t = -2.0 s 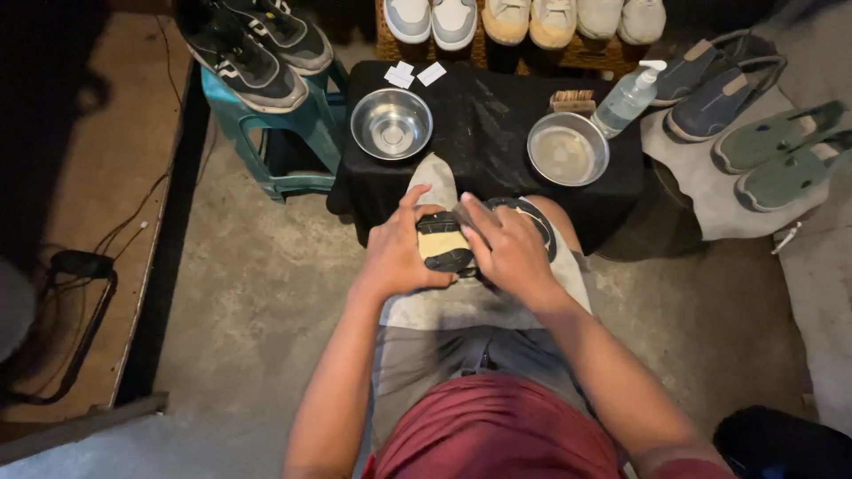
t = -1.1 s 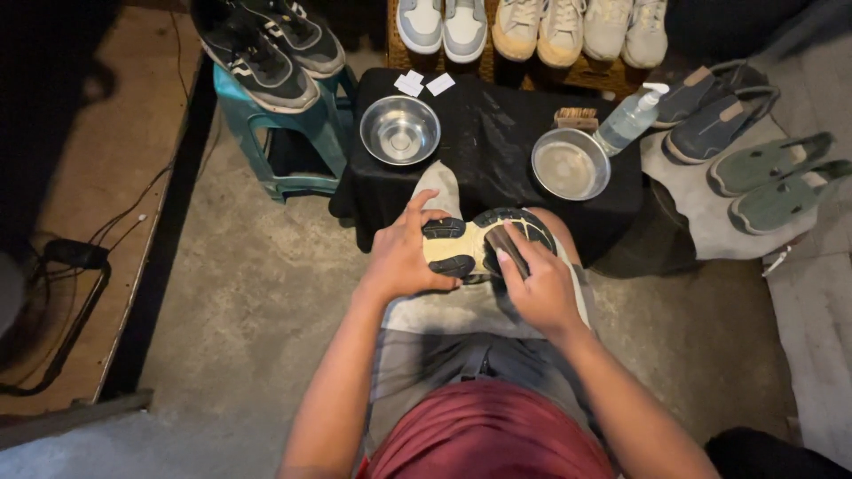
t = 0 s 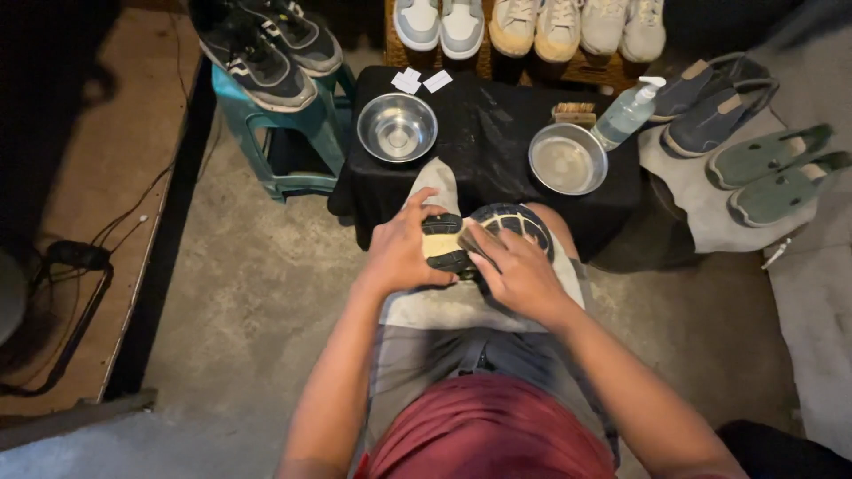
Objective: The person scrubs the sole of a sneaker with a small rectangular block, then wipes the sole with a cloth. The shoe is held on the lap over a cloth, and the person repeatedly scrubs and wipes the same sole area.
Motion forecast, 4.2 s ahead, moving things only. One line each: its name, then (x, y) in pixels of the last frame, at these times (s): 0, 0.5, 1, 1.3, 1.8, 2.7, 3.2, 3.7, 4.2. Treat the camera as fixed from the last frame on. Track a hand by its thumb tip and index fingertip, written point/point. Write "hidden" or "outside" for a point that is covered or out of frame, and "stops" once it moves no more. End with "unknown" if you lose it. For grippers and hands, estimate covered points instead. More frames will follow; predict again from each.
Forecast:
small brown rectangular scrubbing block: (479, 243) (474, 220) (489, 244) (474, 212) (495, 234) (474, 237) (421, 238) (423, 242) (433, 229)
left hand: (452, 284)/(435, 195) (451, 282)/(432, 197) (452, 283)/(432, 197) (452, 282)/(431, 198) (452, 285)/(433, 197) (369, 254)/(415, 177) (337, 251)/(337, 175) stops
right hand: (474, 258)/(468, 225) (467, 232)/(475, 196) (482, 256)/(477, 223) (470, 219)/(473, 187) (488, 247)/(490, 214) (469, 256)/(469, 221) (397, 255)/(420, 227) (411, 260)/(417, 228) (428, 249)/(426, 215)

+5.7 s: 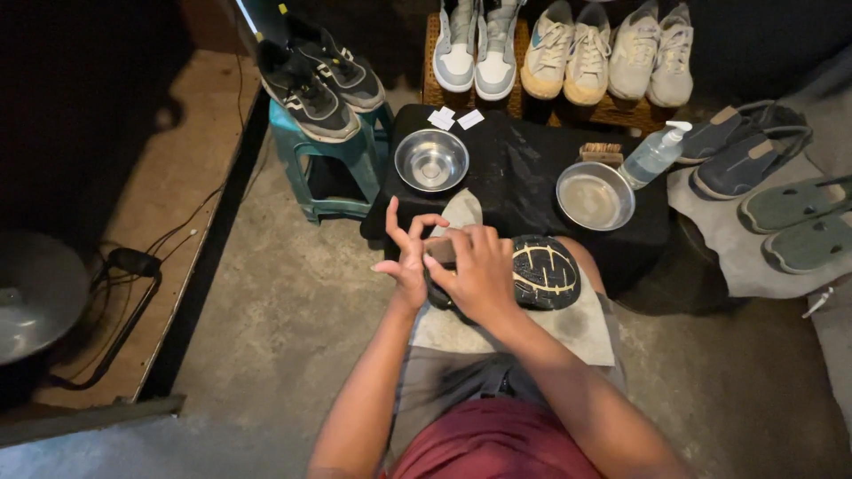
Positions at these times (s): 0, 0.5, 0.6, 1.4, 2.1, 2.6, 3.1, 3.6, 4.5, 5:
small brown rectangular scrubbing block: (446, 249) (487, 242) (468, 244) (461, 241) (566, 237) (529, 260) (513, 276) (555, 269) (521, 266) (514, 245)
left hand: (372, 279)/(391, 201) (379, 284)/(399, 203) (377, 287)/(390, 205) (380, 278)/(382, 207) (471, 247)/(468, 229) (463, 245)/(461, 233) (466, 244)/(463, 232) (498, 310)/(488, 235) (484, 312)/(481, 221) (485, 305)/(478, 209)
right hand: (427, 262)/(448, 237) (468, 250)/(491, 233) (448, 251)/(471, 232) (443, 256)/(464, 228) (552, 244)/(567, 229) (512, 259)/(524, 243) (493, 287)/(511, 268) (555, 287)/(557, 254) (518, 283)/(509, 259) (504, 260)/(499, 234)

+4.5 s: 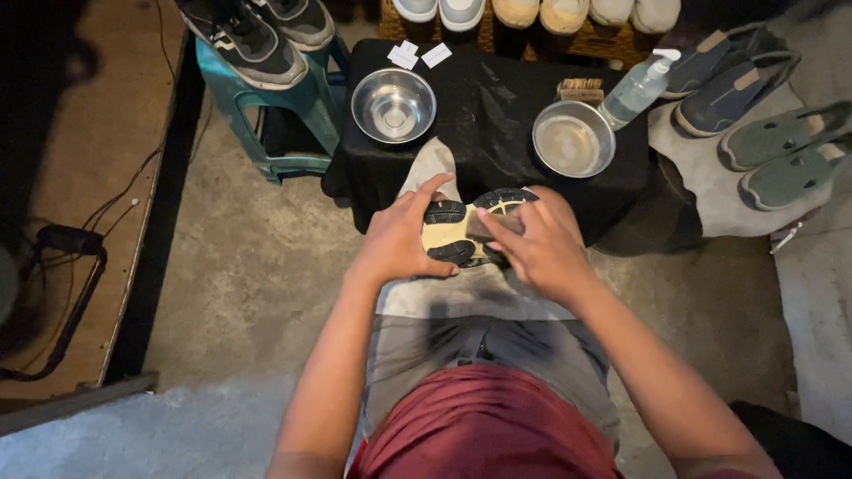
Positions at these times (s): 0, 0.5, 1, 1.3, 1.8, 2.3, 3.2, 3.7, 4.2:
small brown rectangular scrubbing block: (493, 224) (485, 201) (487, 222) (486, 193) (490, 225) (505, 204) (498, 220) (505, 195) (478, 217)
right hand: (491, 243)/(480, 217) (475, 218)/(468, 189) (487, 238)/(469, 216) (475, 212)/(470, 182) (489, 244)/(472, 225) (504, 217)/(497, 188) (492, 236)/(481, 213) (504, 198)/(513, 172) (470, 233)/(462, 207)

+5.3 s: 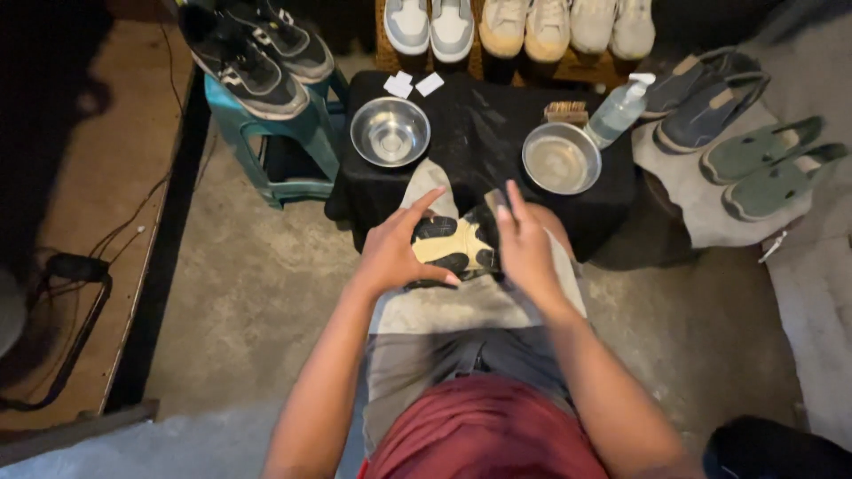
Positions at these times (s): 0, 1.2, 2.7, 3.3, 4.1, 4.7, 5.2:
sneaker with black and cream sole: (469, 246) (471, 243) (474, 242) (475, 238) (461, 233) stops
small brown rectangular scrubbing block: (498, 209) (492, 221) (528, 242) (528, 243) (506, 221) (523, 223) (488, 204)
left hand: (454, 289)/(441, 188) (455, 293)/(444, 196) (445, 285)/(432, 195) (436, 226)/(435, 184) (436, 189)/(441, 169) (453, 215)/(447, 173) (459, 263)/(452, 169)
right hand: (502, 214)/(510, 180) (462, 234)/(501, 182) (493, 252)/(529, 211) (495, 257)/(524, 222) (482, 250)/(503, 193) (490, 244)/(535, 192) (473, 241)/(476, 180)

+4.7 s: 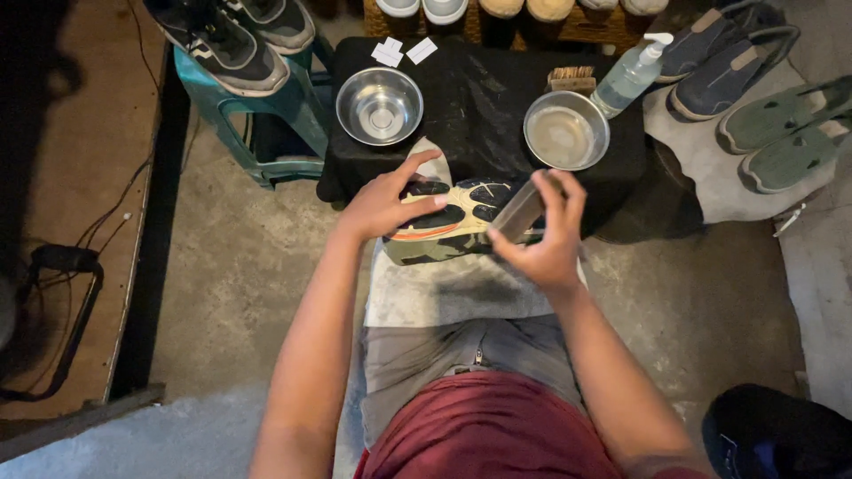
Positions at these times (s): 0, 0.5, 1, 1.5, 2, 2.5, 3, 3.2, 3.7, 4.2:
small brown rectangular scrubbing block: (523, 209) (485, 189) (472, 210) (482, 198) (474, 198) (474, 220) (482, 194) (496, 188) (516, 209) (525, 215)
left hand: (446, 204)/(439, 156) (453, 256)/(445, 152) (435, 249)/(431, 158) (438, 248)/(431, 169) (437, 252)/(427, 176) (445, 248)/(439, 189) (443, 243)/(439, 189) (446, 256)/(439, 191) (450, 264)/(441, 193) (442, 277)/(439, 200)
right hand: (488, 232)/(536, 175) (469, 229)/(471, 163) (467, 255)/(456, 194) (476, 237)/(468, 178) (469, 234)/(461, 177) (466, 260)/(457, 212) (472, 229)/(468, 188) (477, 201)/(491, 165) (487, 217)/(513, 197) (494, 222)/(523, 198)

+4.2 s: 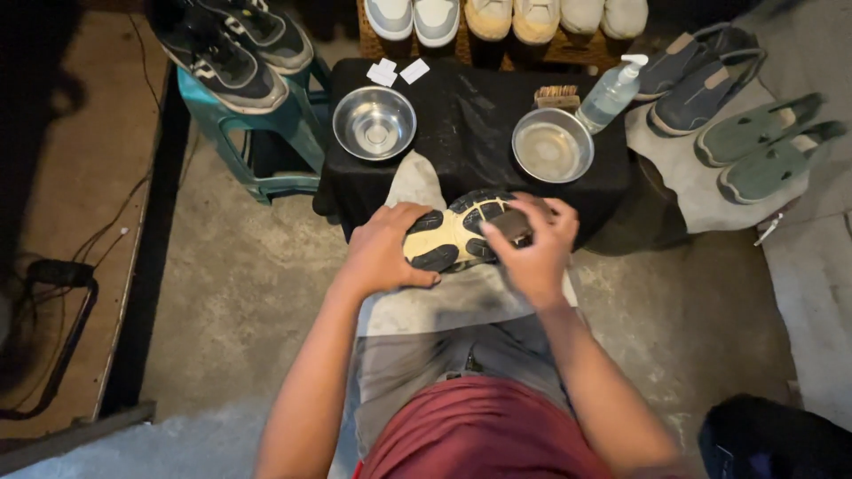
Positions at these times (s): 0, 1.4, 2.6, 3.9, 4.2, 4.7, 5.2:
sneaker with black and cream sole: (463, 233) (477, 237) (484, 236) (491, 242) (493, 238) (506, 249) (486, 243)
small brown rectangular scrubbing block: (514, 224) (577, 219) (542, 205) (495, 228) (492, 223) (516, 242) (503, 222)
stained off-white cloth: (459, 293) (459, 293) (459, 293) (469, 293) (470, 288) (475, 294) (481, 293)
left hand: (435, 284)/(432, 210) (432, 287)/(435, 213) (454, 290)/(440, 193) (475, 247)/(474, 218) (475, 245)/(471, 215) (496, 257)/(497, 227) (464, 240)/(449, 200)
right hand: (484, 231)/(512, 208) (569, 188)/(547, 206) (519, 223)/(536, 190) (547, 235)/(547, 201) (564, 246)/(558, 212) (574, 273)/(580, 281) (482, 235)/(506, 212)

